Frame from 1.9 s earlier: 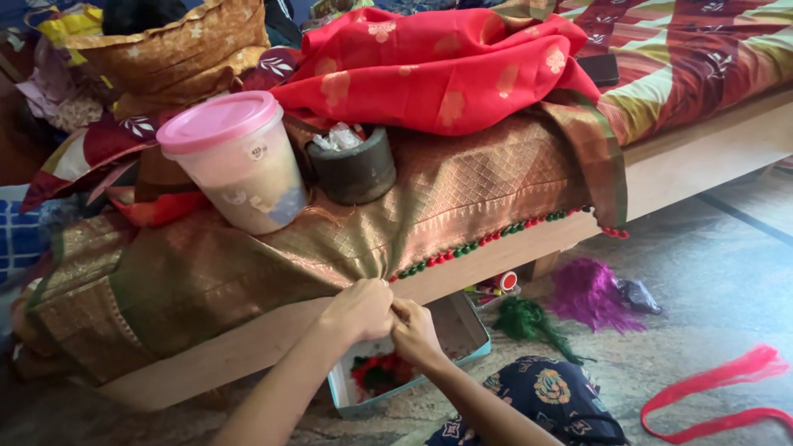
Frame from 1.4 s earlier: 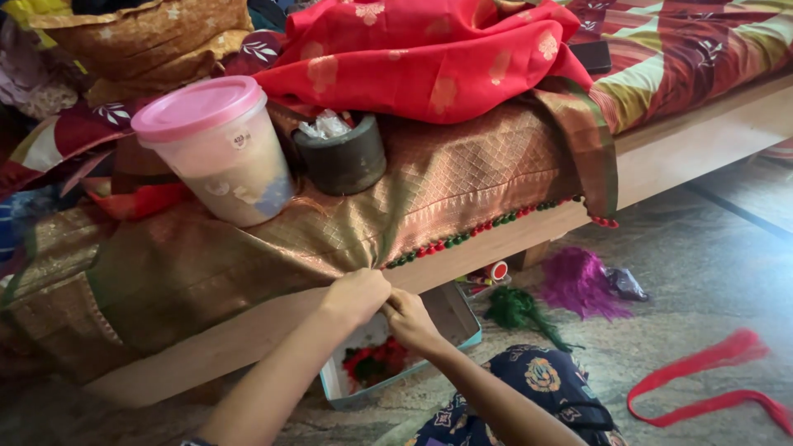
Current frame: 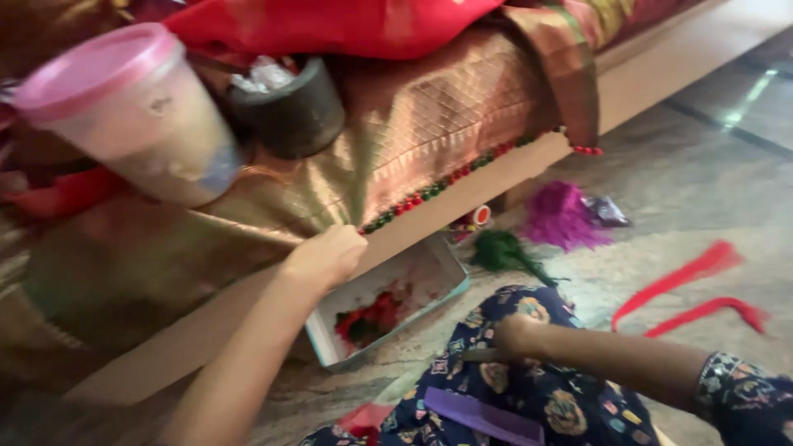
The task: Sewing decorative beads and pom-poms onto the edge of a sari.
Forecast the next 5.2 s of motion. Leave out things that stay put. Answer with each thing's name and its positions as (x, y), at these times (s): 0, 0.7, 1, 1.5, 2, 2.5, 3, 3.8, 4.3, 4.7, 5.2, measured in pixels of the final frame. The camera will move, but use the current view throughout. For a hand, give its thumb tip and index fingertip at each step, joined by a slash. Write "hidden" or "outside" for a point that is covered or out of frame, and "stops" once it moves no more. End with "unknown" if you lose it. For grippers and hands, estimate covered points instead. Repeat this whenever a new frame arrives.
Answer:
black-handled scissors: (493, 354) (523, 338) (462, 274) (429, 244) (417, 236) (417, 235) (420, 239) (433, 230) (416, 242) stops
gold-bordered sari with pom-poms: (341, 180) (344, 154) (355, 149) (341, 155) (333, 154) (333, 158) (339, 155) (335, 149) (329, 158) (328, 158) (335, 152)
left hand: (349, 254)/(348, 260) (351, 227)/(355, 222) (333, 192)/(344, 189) (324, 200)/(335, 195) (322, 202)/(334, 194) (322, 207)/(335, 205) (323, 210)/(335, 206) (313, 214)/(325, 212) (314, 224)/(325, 221) stops
right hand: (516, 350)/(510, 343) (548, 373)/(557, 348) (473, 318)/(491, 315) (442, 302)/(474, 287) (437, 290)/(466, 275) (438, 289)/(467, 276) (441, 291)/(468, 278) (450, 285)/(477, 273) (440, 295)/(468, 272) stops

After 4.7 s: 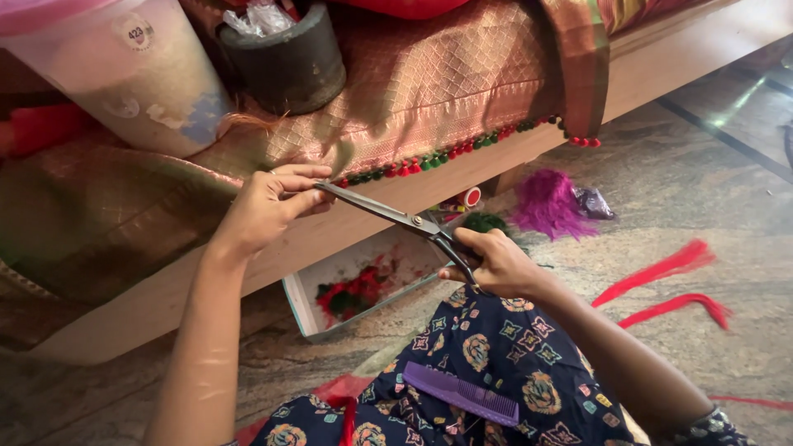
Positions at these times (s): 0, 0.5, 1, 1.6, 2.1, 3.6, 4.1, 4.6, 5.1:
black-handled scissors: (418, 223) (418, 225) (418, 229) (416, 225) (416, 225) (453, 231) (436, 213) (429, 212) (428, 211)
gold-bordered sari with pom-poms: (341, 128) (348, 122) (344, 128) (344, 125) (344, 126) (316, 147) (313, 144) (317, 149) (318, 149)
left hand: (318, 197)/(331, 194) (320, 197)/(332, 192) (319, 199)/(333, 193) (318, 200)/(331, 195) (318, 200)/(331, 194) (329, 222)/(331, 218) (330, 224)/(330, 218) stops
right hand: (440, 276)/(470, 261) (441, 275)/(467, 262) (439, 285)/(474, 265) (439, 275)/(468, 261) (439, 280)/(470, 262) (486, 251)/(482, 244) (480, 234)/(477, 226) (481, 234)/(486, 221) (480, 234)/(486, 221)

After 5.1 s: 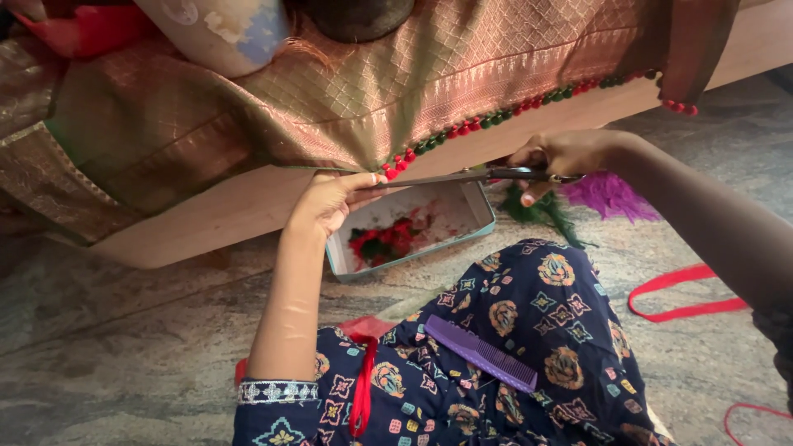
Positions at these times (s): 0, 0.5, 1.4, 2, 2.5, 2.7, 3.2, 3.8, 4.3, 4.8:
black-handled scissors: (473, 175) (519, 227) (525, 397) stops
gold-bordered sari with pom-poms: (368, 94) (369, 95) (364, 99) (361, 101) (373, 106) (371, 108) (361, 109) (366, 110) stops
left hand: (374, 178)/(376, 170) (371, 168)/(376, 171) (360, 175)/(372, 168) (364, 187)/(369, 178) (387, 182)/(388, 181) (377, 181)/(378, 179) (357, 176)/(373, 176) (366, 175)/(382, 173) (378, 184)/(388, 183) (392, 175)/(392, 170)
right hand: (525, 207)/(533, 194) (539, 257)/(551, 244) (494, 378)/(485, 368) (405, 201)/(403, 198) (521, 114)/(503, 122) (539, 112)/(531, 114) (547, 110)/(536, 105) (552, 108)/(542, 106) (555, 100)/(546, 99) (553, 100)/(546, 100)

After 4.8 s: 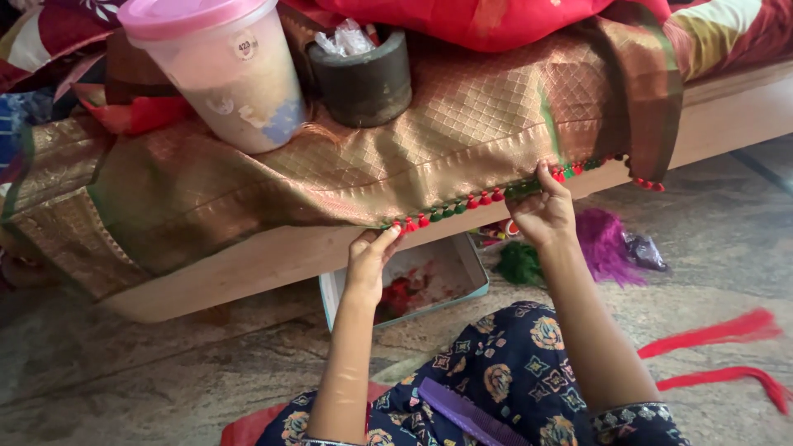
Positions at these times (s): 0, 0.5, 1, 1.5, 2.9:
left hand: (395, 229)/(396, 224) (392, 231)/(390, 222) (373, 229)/(384, 223) (387, 230)/(387, 224) (362, 233)/(364, 229)
right hand: (546, 163)/(539, 163) (420, 224)/(414, 217) (445, 236)/(448, 225) (477, 220)/(475, 219) (487, 294)/(489, 289)

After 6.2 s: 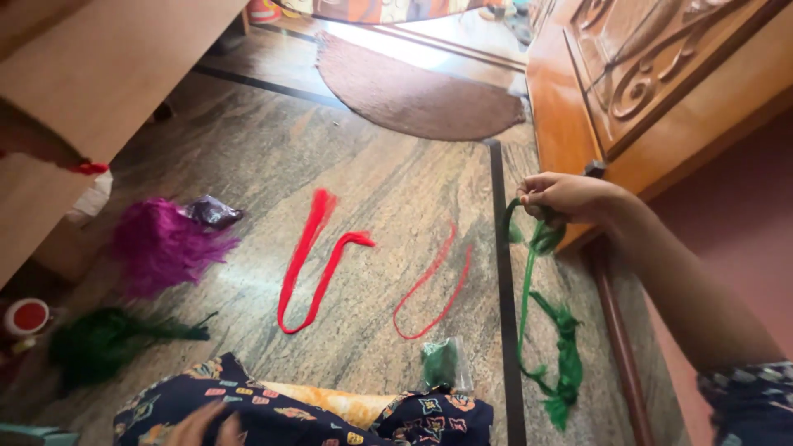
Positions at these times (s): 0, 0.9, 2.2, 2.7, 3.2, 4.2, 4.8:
purple comb: hidden hidden hidden hidden outside (231, 375) (201, 399)
long green thread strand: (527, 208) (376, 300) (305, 386) (259, 443) outside outside outside
right hand: (521, 199)/(526, 204) (389, 259)/(400, 261) (316, 359)/(317, 354) unknown

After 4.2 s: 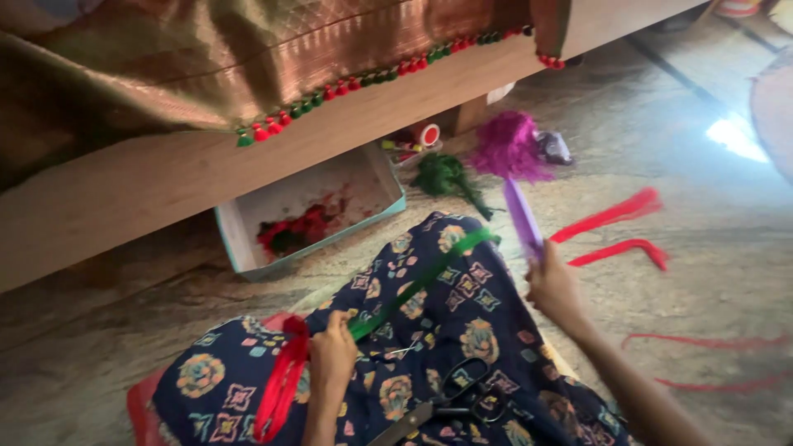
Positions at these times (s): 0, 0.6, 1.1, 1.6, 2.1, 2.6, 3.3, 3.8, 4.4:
purple comb: (525, 223) (503, 219) (407, 307) (446, 267) (540, 280) (497, 397) (497, 397) (497, 397) (471, 376)
long green thread strand: (419, 282) (420, 278) (421, 274) (413, 279) (418, 279) (392, 272) (352, 269) (398, 278) (416, 277)
left hand: (345, 322)/(347, 315) (348, 340)/(351, 343) (347, 336)/(351, 338) (345, 335)/(348, 339) (343, 336)/(346, 337) (301, 269)/(306, 255) (249, 256)/(252, 244) (289, 306)/(295, 296) (344, 321)/(345, 316)
right hand: (529, 263)/(532, 259) (522, 260)/(521, 225) (461, 322)/(423, 304) (499, 298)/(472, 272) (553, 303)/(553, 285) (506, 357)/(494, 353) (430, 261)/(423, 268) (490, 245)/(485, 244) (475, 385)/(464, 355)

